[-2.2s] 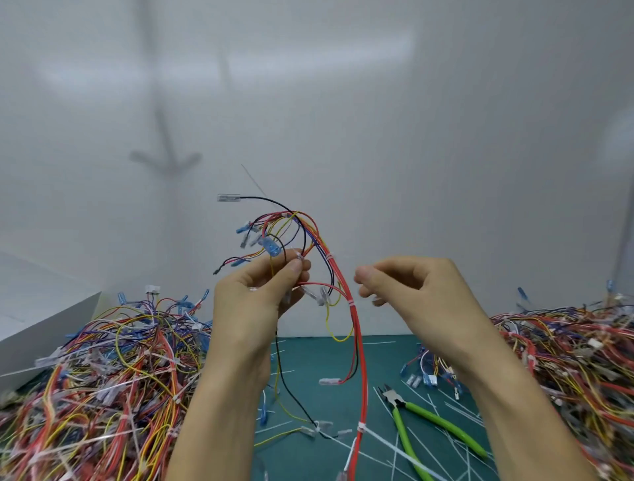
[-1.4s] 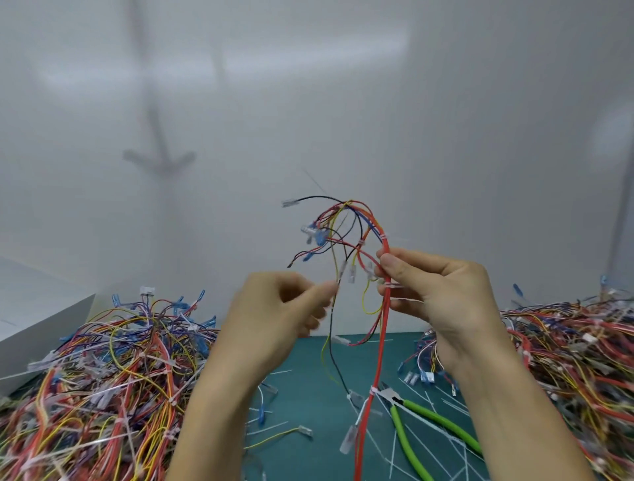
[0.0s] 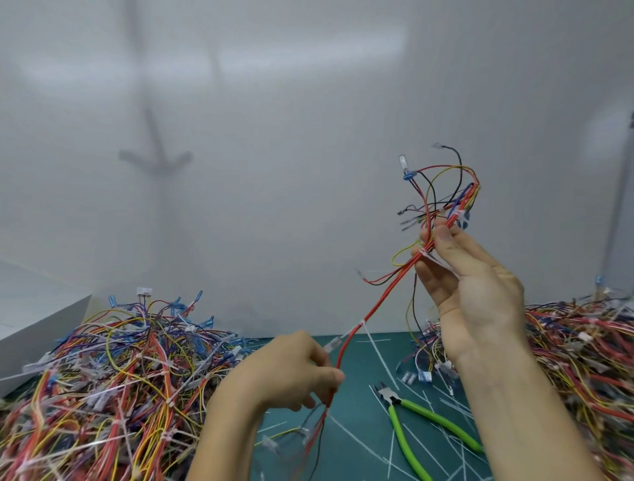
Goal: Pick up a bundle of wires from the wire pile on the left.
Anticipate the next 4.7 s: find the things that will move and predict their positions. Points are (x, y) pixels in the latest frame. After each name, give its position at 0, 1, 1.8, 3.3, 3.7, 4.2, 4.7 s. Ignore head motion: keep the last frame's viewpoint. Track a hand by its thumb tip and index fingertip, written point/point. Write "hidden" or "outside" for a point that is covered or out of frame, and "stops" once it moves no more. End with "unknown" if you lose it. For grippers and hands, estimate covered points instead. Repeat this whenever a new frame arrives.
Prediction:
multicolored wire bundle with zip ties: (422, 253) (395, 257) (353, 292) (401, 265) (387, 265) (402, 269) (338, 305)
left hand: (342, 371)/(332, 390) (275, 273)/(289, 281) (335, 262)/(319, 255) (325, 341)/(313, 381) (281, 279)/(290, 295) (307, 325)/(303, 347) (312, 240)/(325, 240)
right hand: (432, 229)/(435, 226) (409, 237)/(404, 228) (346, 284)/(342, 263) (410, 236)/(404, 233) (407, 242)/(406, 238) (409, 236)/(404, 233) (332, 285)/(323, 276)

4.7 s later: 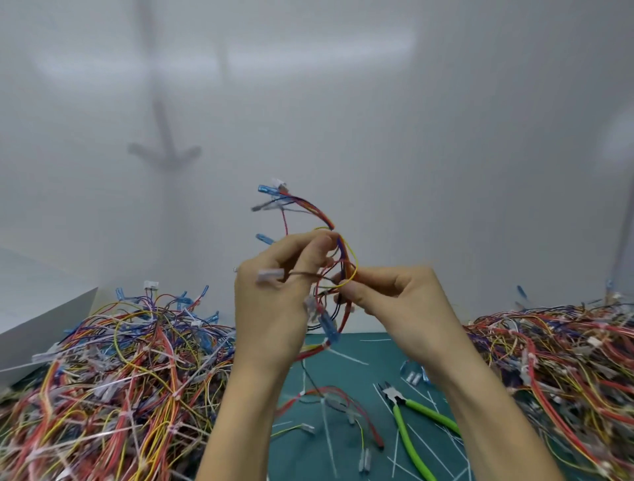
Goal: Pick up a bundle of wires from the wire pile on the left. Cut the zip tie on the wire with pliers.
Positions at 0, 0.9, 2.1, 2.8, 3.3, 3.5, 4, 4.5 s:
multicolored wire bundle with zip ties: (348, 303) (321, 315) (330, 316) (330, 313) (327, 313) (325, 312) (326, 298) (329, 308)
green-handled cutting pliers: (407, 414) (405, 415) (381, 294) (380, 291) (377, 291) (378, 292) (381, 290) (383, 288)
left hand: (324, 236)/(336, 237) (313, 266)/(324, 262) (322, 267)/(339, 269) (326, 261)/(340, 262) (327, 260)/(346, 262) (328, 259)/(344, 267) (335, 256)/(345, 263) (341, 256)/(357, 258)
right hand: (341, 282)/(333, 274) (385, 393)/(406, 381) (357, 290)/(372, 308) (356, 288)/(381, 317) (358, 285)/(377, 315) (360, 285)/(377, 317) (367, 283)/(382, 318) (370, 280)/(384, 317)

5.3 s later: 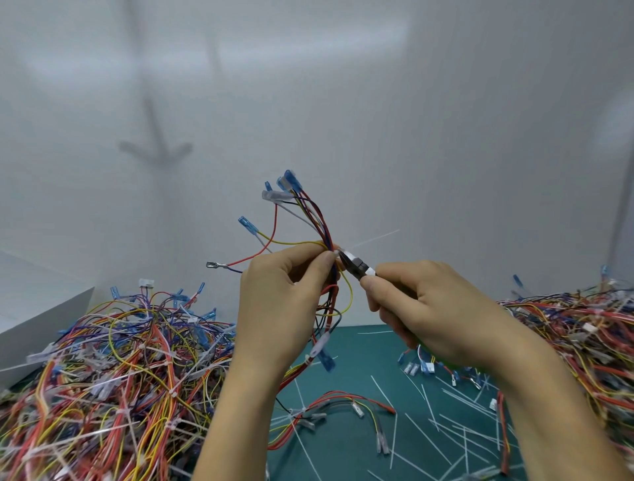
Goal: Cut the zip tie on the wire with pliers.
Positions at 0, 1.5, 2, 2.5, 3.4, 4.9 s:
multicolored wire bundle with zip ties: (330, 305) (340, 313) (373, 304) (358, 309) (291, 310) (273, 266)
green-handled cutting pliers: (379, 283) (381, 257) (435, 239) (436, 248) (434, 268) (382, 304)
left hand: (334, 250)/(358, 255) (342, 251)/(341, 247) (316, 237)/(322, 259) (343, 281)/(349, 284) (289, 257)/(297, 264) (260, 254)/(265, 265)
right hand: (363, 274)/(380, 311) (331, 263)/(355, 261) (383, 236)/(407, 237) (390, 238)/(407, 246) (407, 236)/(412, 279) (352, 302)/(368, 330)

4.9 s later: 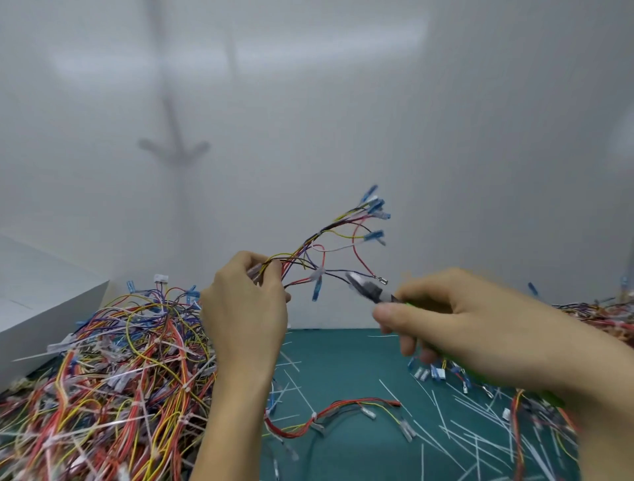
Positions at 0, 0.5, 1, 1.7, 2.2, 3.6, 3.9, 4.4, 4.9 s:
multicolored wire bundle with zip ties: (289, 266) (340, 255) (346, 264) (337, 260) (335, 260) (343, 266) stops
green-handled cutting pliers: (401, 307) (394, 276) (406, 269) (401, 295) (398, 286) (404, 294) stops
left hand: (276, 254)/(281, 265) (327, 256)/(328, 252) (335, 264)/(338, 254) (315, 263)/(325, 251) (319, 264)/(326, 253) (329, 268)/(338, 255) stops
right hand: (372, 304)/(385, 333) (360, 253)/(387, 291) (381, 249)/(396, 288) (368, 282)/(380, 302) (374, 281)/(393, 282) (374, 285)/(393, 296) (374, 287)/(389, 296) (374, 288)/(392, 308) (372, 287)/(389, 304)

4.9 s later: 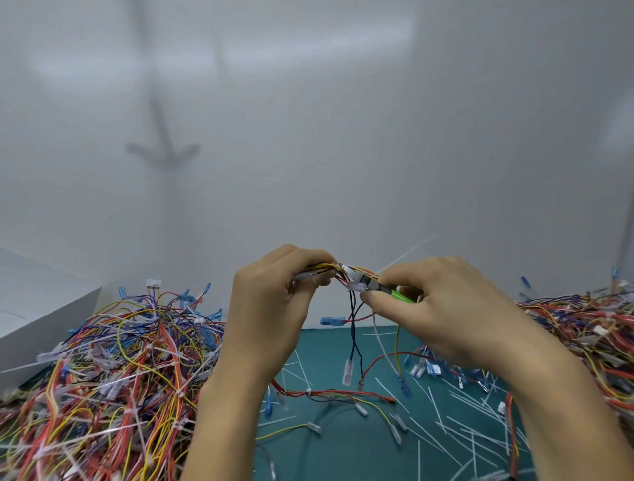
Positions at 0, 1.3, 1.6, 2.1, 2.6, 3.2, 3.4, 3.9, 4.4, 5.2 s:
multicolored wire bundle with zip ties: (335, 269) (301, 313) (317, 305) (367, 316) (363, 320) (335, 308) (317, 295) (306, 271) (343, 262) (350, 272)
green-handled cutting pliers: (397, 295) (434, 250) (412, 261) (403, 264) (420, 262) (419, 258) (416, 254) (381, 278) (382, 271) (386, 278)
left hand: (322, 270)/(331, 258) (276, 262)/(286, 272) (284, 255)/(294, 263) (336, 273)/(340, 282) (343, 277)/(345, 286) (319, 264)/(319, 269) (288, 256)/(290, 259) (269, 246)/(276, 245) (296, 260)/(301, 255) (282, 260)/(296, 243)
right hand: (361, 286)/(380, 303) (402, 240)/(408, 260) (366, 250)/(387, 268) (362, 240)/(380, 260) (385, 263)/(397, 257) (371, 260)/(383, 232) (372, 252)/(382, 215) (339, 278)/(350, 285) (341, 280)/(349, 278) (352, 289)/(354, 286)

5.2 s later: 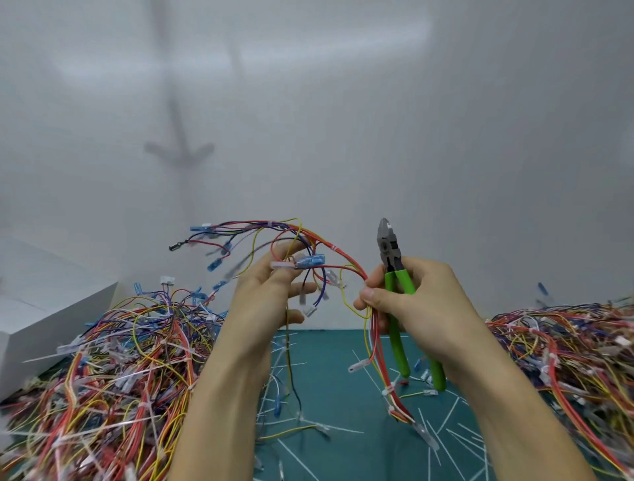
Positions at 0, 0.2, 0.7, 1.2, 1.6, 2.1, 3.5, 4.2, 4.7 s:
multicolored wire bundle with zip ties: (363, 274) (359, 281) (340, 283) (329, 287) (341, 273) (332, 269) stops
green-handled cutting pliers: (399, 282) (393, 287) (377, 302) (393, 291) (385, 278) (378, 299) stops
left hand: (294, 260)/(309, 244) (295, 253)/(314, 248) (290, 273)/(289, 239) (293, 246)/(304, 235) (313, 246)/(321, 238) (325, 261)/(326, 255) (321, 259)/(304, 231) (321, 262)/(316, 242) (320, 261)/(316, 243)
right hand: (364, 291)/(367, 289) (359, 297)/(364, 294) (340, 307)/(349, 309) (358, 278)/(360, 296) (345, 271)/(348, 276) (340, 281)/(348, 307) (339, 286)/(351, 316) (338, 287)/(356, 326) (338, 287)/(354, 324)

